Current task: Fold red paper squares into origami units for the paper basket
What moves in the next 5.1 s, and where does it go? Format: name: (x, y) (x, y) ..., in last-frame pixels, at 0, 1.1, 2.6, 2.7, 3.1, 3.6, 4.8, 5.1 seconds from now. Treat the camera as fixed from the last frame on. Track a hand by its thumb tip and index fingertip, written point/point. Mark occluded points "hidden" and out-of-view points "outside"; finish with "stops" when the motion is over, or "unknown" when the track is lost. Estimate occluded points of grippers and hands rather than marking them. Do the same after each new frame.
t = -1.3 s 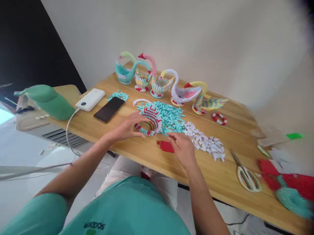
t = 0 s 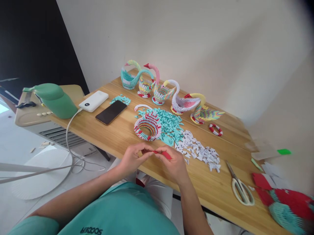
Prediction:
small folded red paper unit: (156, 152) (162, 146) (157, 131) (157, 131) (159, 128) (159, 130) (155, 135) (156, 136)
left hand: (153, 152)/(154, 152) (141, 143)/(141, 136) (153, 137)/(151, 133) (153, 138)/(151, 133) (151, 137)/(150, 133) (149, 134)/(149, 131) (150, 134)/(150, 133) (151, 137)/(151, 134)
right hand: (156, 153)/(155, 152) (165, 145)/(164, 146) (158, 130)/(156, 132) (158, 130)/(156, 132) (160, 128)/(158, 128) (162, 129)/(159, 130) (159, 131)/(154, 133) (155, 134)/(155, 133)

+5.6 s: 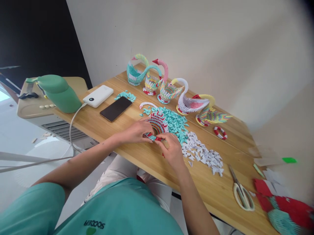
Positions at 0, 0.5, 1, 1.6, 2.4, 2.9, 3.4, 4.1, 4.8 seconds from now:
red paper square: (169, 155) (169, 155) (169, 155) (170, 157) (179, 163) (181, 160) (181, 158) stops
left hand: (155, 143)/(155, 138) (156, 142)/(154, 138) (146, 149)/(148, 139) (165, 180)/(164, 181) (178, 158)/(173, 162) (183, 155)/(174, 158) (181, 162)/(177, 157) (179, 162)/(180, 160) (179, 159)/(173, 157)
right hand: (156, 140)/(155, 138) (156, 140)/(155, 138) (173, 159)/(169, 156) (174, 162)/(170, 160) (182, 158)/(177, 160) (189, 158)/(186, 154) (186, 161)/(183, 162) (185, 162)/(182, 162) (184, 160)/(185, 164)

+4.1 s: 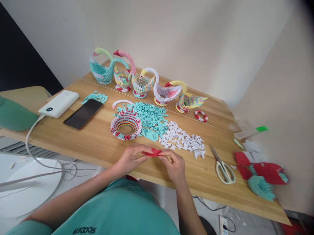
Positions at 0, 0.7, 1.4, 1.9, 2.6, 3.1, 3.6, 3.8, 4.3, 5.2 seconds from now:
left hand: (151, 157)/(154, 154) (151, 153)/(147, 153) (152, 152)/(148, 150) (153, 151)/(148, 150) (157, 153)/(155, 143) (157, 149)/(156, 154) (152, 145)/(150, 152) (153, 145)/(153, 150) (157, 150)/(152, 156) (152, 155)/(150, 162)
right hand: (160, 155)/(157, 155) (158, 154)/(160, 157) (158, 153)/(160, 156) (158, 152)/(160, 154) (160, 150)/(161, 140) (160, 150)/(160, 141) (158, 152)/(158, 144) (159, 151)/(159, 143) (166, 155)/(162, 147) (159, 153)/(158, 156)

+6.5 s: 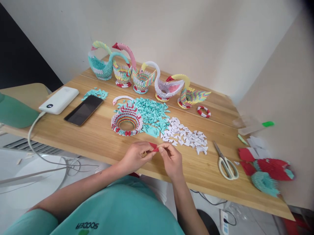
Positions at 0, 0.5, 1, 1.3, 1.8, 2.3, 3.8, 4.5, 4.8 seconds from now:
left hand: (156, 152)/(154, 156) (156, 151)/(154, 154) (156, 149)/(154, 150) (157, 150)/(154, 147) (157, 147)/(158, 147) (157, 151)/(158, 151) (158, 150)/(155, 154) (156, 148)/(153, 150) (155, 147)/(154, 151)
right hand: (161, 146)/(158, 149) (161, 147)/(158, 150) (161, 147)/(159, 148) (162, 149)/(160, 145) (165, 153)/(157, 154) (162, 154)/(156, 155) (160, 148)/(161, 143) (159, 147)/(158, 149) (160, 147)/(159, 148)

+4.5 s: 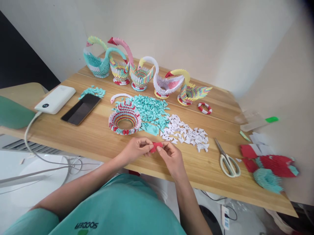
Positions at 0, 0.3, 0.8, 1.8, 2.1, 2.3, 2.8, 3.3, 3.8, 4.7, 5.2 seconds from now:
red paper square: (157, 146) (156, 146) (152, 149) (156, 148) (154, 148) (154, 148) (157, 144) (156, 144) stops
right hand: (158, 146)/(157, 147) (160, 146)/(158, 147) (161, 150)/(153, 151) (160, 145)/(156, 147) (157, 145)/(156, 149) (158, 144)/(156, 148) (156, 147)/(157, 149) (157, 145)/(156, 148) (161, 147)/(157, 141) (159, 146)/(156, 147) (160, 145)/(156, 146)

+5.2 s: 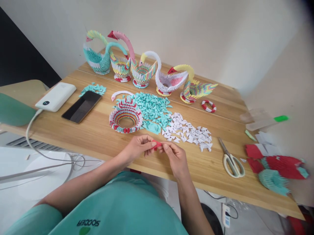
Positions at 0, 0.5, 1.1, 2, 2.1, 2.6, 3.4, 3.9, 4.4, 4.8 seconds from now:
red paper square: (158, 145) (157, 146) (157, 146) (157, 147) (156, 147) (156, 147) (156, 151) (155, 149) (156, 149) (155, 151)
left hand: (158, 142)/(154, 146) (158, 143)/(155, 147) (157, 143)/(153, 148) (157, 148)/(153, 153) (156, 149)/(155, 153) (156, 149)/(155, 153) (156, 154)/(155, 156) (156, 151)/(151, 155) (151, 152)/(152, 156) (150, 154)/(153, 156)
right hand: (162, 145)/(158, 145) (161, 146)/(158, 147) (165, 147)/(162, 144) (161, 149)/(157, 152) (160, 149)/(158, 150) (158, 149)/(155, 142) (158, 147)/(157, 153) (158, 147)/(157, 152) (159, 145)/(159, 153) (156, 147)/(157, 156)

